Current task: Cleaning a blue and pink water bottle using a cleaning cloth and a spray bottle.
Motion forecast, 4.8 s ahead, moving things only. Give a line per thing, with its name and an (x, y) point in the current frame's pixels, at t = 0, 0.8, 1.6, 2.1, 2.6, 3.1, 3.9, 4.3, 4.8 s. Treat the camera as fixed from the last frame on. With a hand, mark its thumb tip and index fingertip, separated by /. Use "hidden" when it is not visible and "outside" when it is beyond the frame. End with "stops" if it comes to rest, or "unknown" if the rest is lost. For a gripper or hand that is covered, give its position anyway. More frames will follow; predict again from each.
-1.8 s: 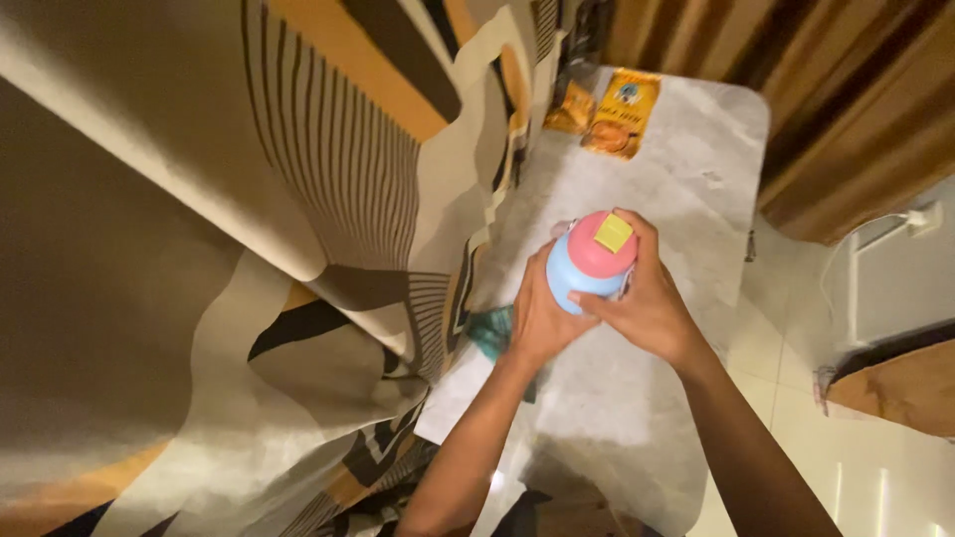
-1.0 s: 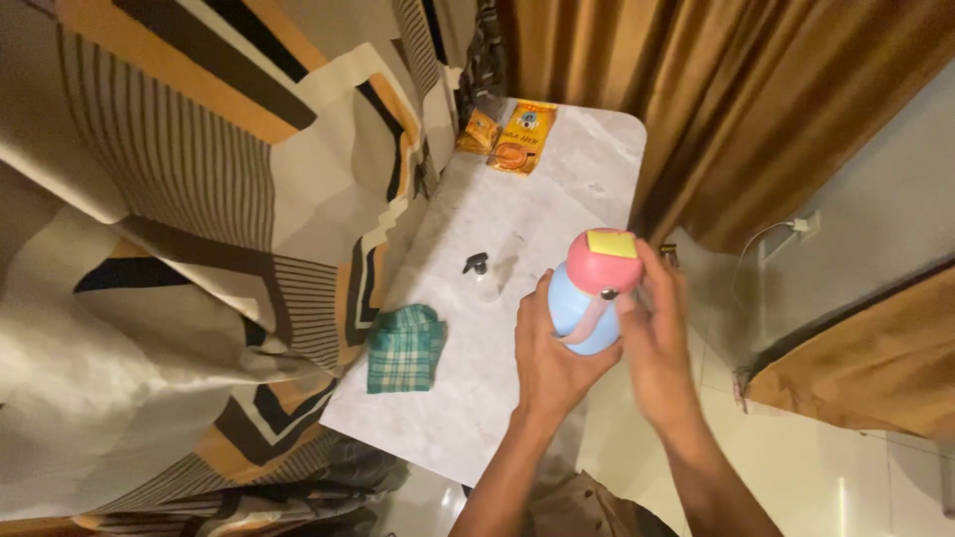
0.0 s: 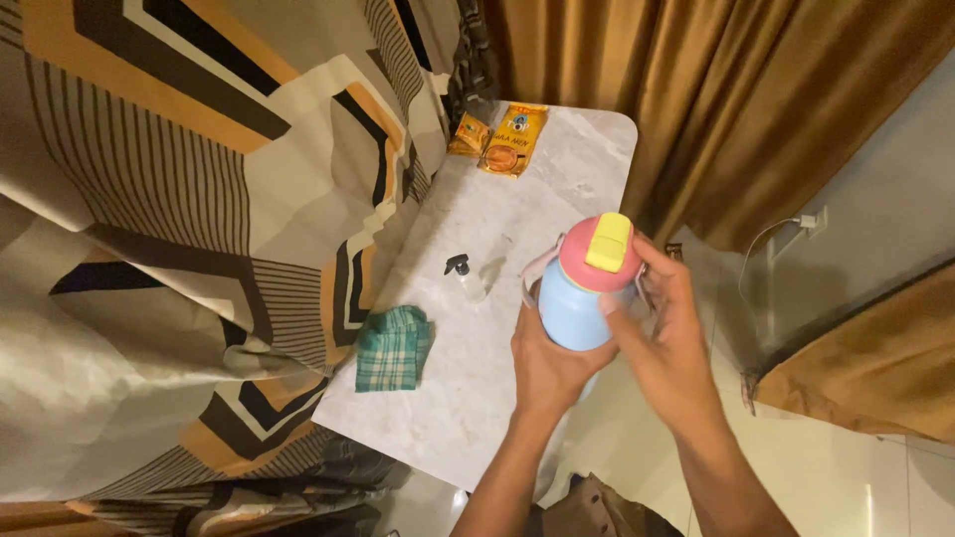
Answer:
blue water bottle with pink lid: (582, 298) (562, 298) (537, 282) (546, 295) (544, 300) (542, 304) (546, 311) (463, 309) (433, 320)
left hand: (626, 330)/(555, 268) (605, 331)/(489, 272) (585, 315)/(514, 258) (581, 326)/(523, 262) (573, 337)/(523, 253) (582, 329)/(531, 264) (464, 301)/(465, 275) (441, 308)/(418, 263) (404, 320)/(378, 305)
right hand: (602, 300)/(632, 244) (578, 298)/(597, 230) (547, 289)/(576, 222) (539, 264)/(544, 207) (556, 283)/(547, 193) (593, 271)/(560, 215) (558, 309)/(561, 280) (474, 307)/(493, 276) (438, 309)/(446, 299)

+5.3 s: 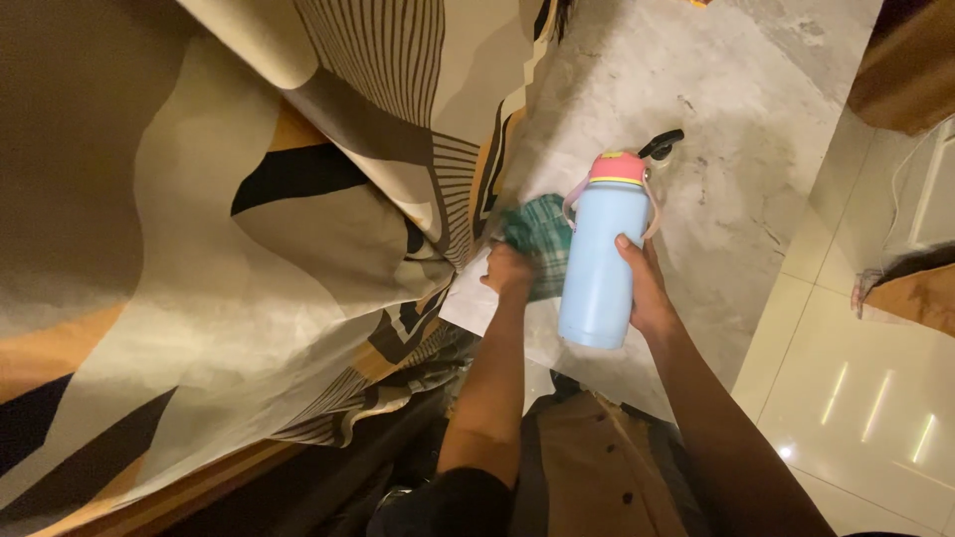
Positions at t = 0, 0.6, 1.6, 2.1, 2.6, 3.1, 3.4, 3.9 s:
blue water bottle with pink lid: (604, 251) (627, 265) (906, 249) outside outside outside stops
green plaid cloth: (537, 246) (563, 230) (771, 247) (790, 234) (843, 252) (831, 217) (802, 238) (765, 246)
left hand: (528, 256)/(508, 253) (558, 280)/(548, 265) (745, 217)/(751, 188) (791, 226)/(784, 202) (769, 243)/(862, 203) (770, 214)/(801, 152) (799, 221)/(798, 186) (740, 193)/(737, 204)
right hand: (622, 239)/(622, 217) (650, 245)/(631, 228) outside/(930, 213) outside/(946, 204) outside/(952, 202) outside/(951, 196) outside outside

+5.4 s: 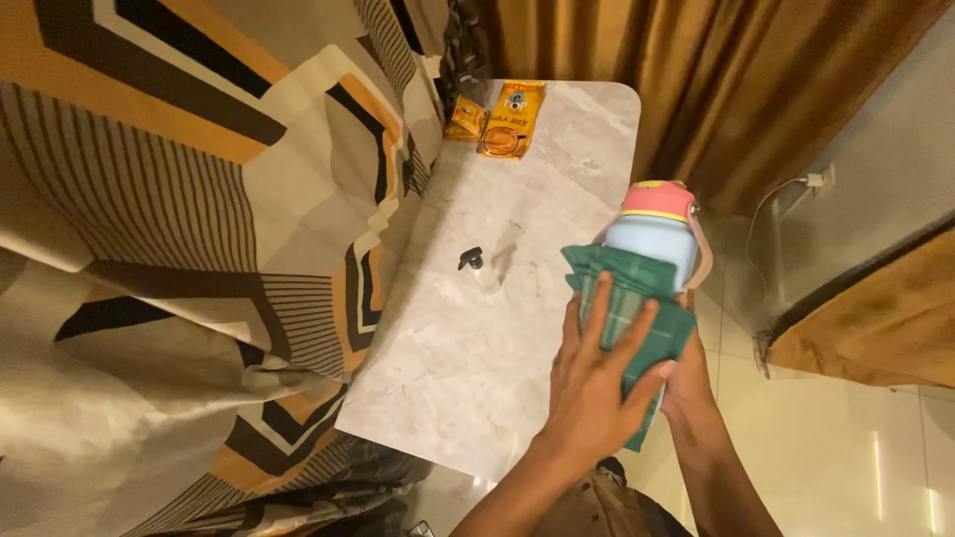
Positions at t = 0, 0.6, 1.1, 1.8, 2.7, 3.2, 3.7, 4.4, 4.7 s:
blue water bottle with pink lid: (645, 295) (711, 316) (703, 326) (652, 346) (765, 324) (848, 297) (759, 213) (640, 159) (621, 163)
green plaid cloth: (633, 328) (711, 297) (672, 328) (640, 366) (760, 324) (815, 327) (751, 243) (624, 189) (605, 174)
left hand: (669, 369)/(650, 305) (738, 312)/(714, 247) (694, 320)/(645, 256) (678, 392)/(624, 311) (785, 308)/(722, 242) (849, 327)/(764, 259) (781, 251)/(716, 182) (644, 188)/(584, 148) (636, 172)/(585, 130)
right hand: (683, 295)/(646, 270) (755, 312)/(733, 263) (760, 323)/(728, 272) (704, 344)/(696, 290) (855, 318)/(778, 283) (952, 271)/(884, 206) (828, 191)/(763, 161) (689, 124)/(648, 99) (656, 128)/(626, 100)

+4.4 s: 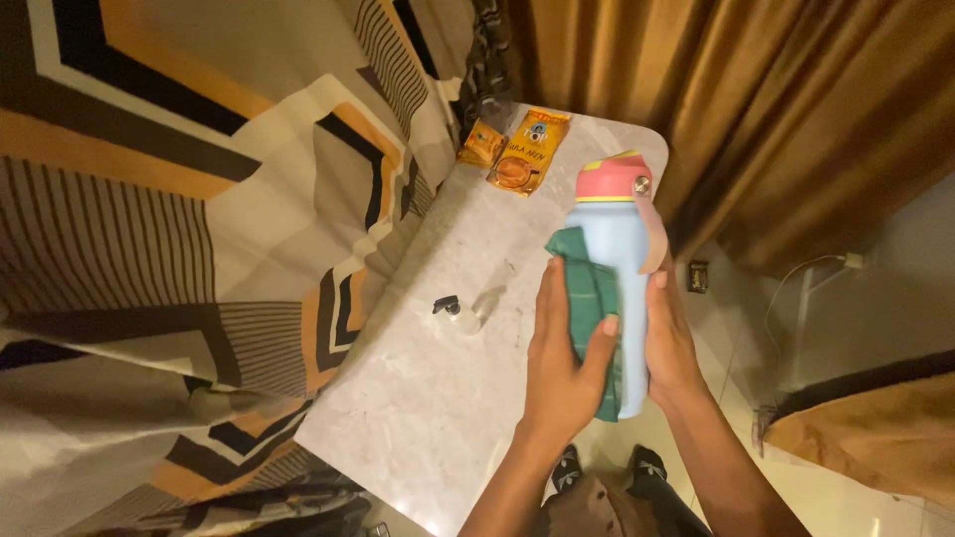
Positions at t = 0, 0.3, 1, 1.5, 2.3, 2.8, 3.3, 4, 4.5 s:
blue water bottle with pink lid: (613, 283) (591, 285) (589, 282) (599, 271) (583, 281) (581, 285) (561, 284) (561, 289) (554, 295)
green plaid cloth: (589, 316) (575, 289) (555, 268) (566, 292) (551, 247) (551, 307) (537, 298) (542, 317) (535, 313)
left hand: (610, 321)/(555, 259) (609, 294)/(561, 238) (562, 253)/(528, 216) (583, 294)/(538, 243) (569, 242)/(528, 195) (569, 307)/(527, 257) (566, 304)/(520, 255) (568, 329)/(524, 276) (576, 322)/(543, 270)
right hand: (668, 267)/(637, 213) (630, 264)/(612, 211) (634, 260)/(601, 244) (627, 264)/(614, 241) (612, 272)/(598, 245) (617, 268)/(582, 263) (599, 275)/(564, 276) (590, 278)/(565, 273) (588, 295)/(567, 283)

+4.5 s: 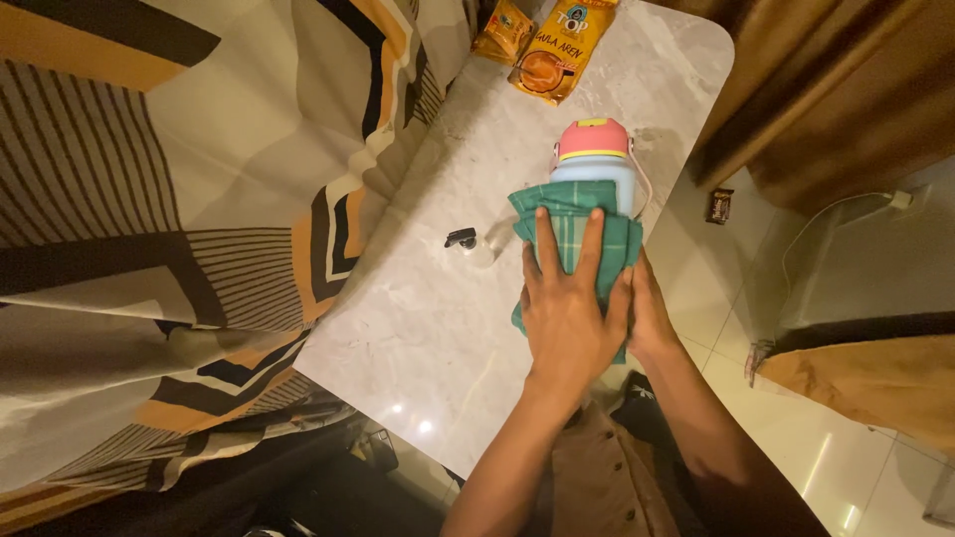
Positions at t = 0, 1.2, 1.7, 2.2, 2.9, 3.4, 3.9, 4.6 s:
blue water bottle with pink lid: (591, 239) (611, 230) (618, 237) (637, 227) (614, 211) (608, 231) (627, 225) (628, 211)
green plaid cloth: (577, 265) (595, 263) (600, 213) (607, 257) (608, 260) (597, 205) (598, 214) (606, 246)
left hand: (626, 280)/(596, 213) (646, 279)/(612, 209) (634, 216)/(585, 150) (637, 268)/(585, 194) (666, 302)/(653, 243) (651, 224)/(638, 160) (615, 208)/(581, 154) (652, 270)/(631, 201)
right hand: (635, 243)/(606, 224) (662, 231)/(620, 222) (664, 233)/(628, 218) (684, 228)/(649, 202) (658, 216)/(601, 205) (654, 232)/(621, 209) (675, 225)/(630, 216) (674, 225)/(646, 210)

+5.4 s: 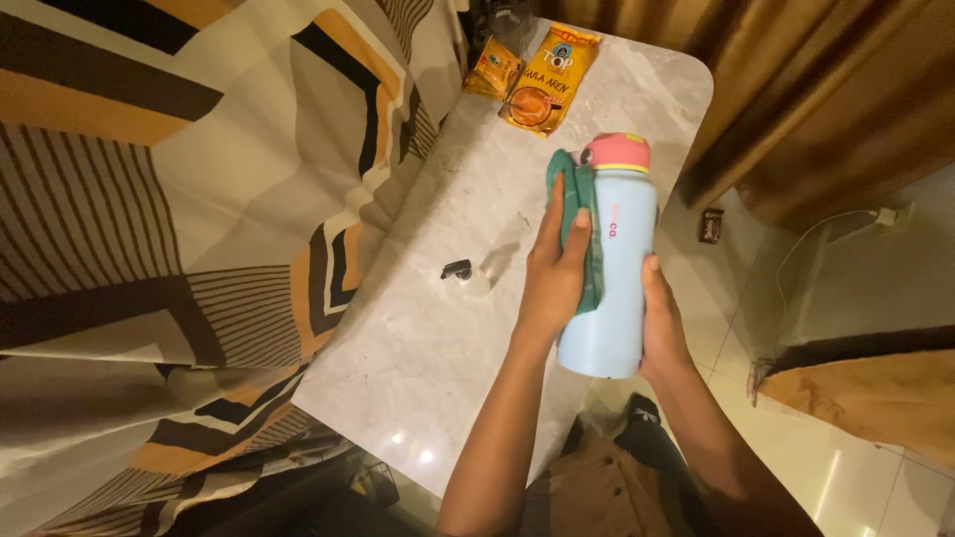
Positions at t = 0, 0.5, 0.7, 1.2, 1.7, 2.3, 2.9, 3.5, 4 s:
blue water bottle with pink lid: (612, 257) (628, 242) (623, 242) (611, 255) (607, 261) (613, 241) (597, 251) (608, 259) (622, 240)
green plaid cloth: (577, 233) (593, 280) (592, 283) (595, 234) (576, 230) (593, 276) (584, 277) (583, 205) (592, 252)
left hand: (584, 214)/(560, 171) (611, 280)/(573, 228) (634, 299)/(599, 239) (643, 249)/(625, 189) (584, 215)/(556, 172) (638, 291)/(564, 228) (631, 299)/(621, 242) (607, 204)/(583, 154) (606, 254)/(579, 202)
right hand: (655, 260)/(621, 248) (673, 248)/(634, 231) (665, 243)/(629, 231) (649, 254)/(633, 226) (645, 259)/(624, 235) (669, 245)/(624, 244) (638, 258)/(605, 253) (649, 259)/(612, 253) (668, 239)/(623, 233)

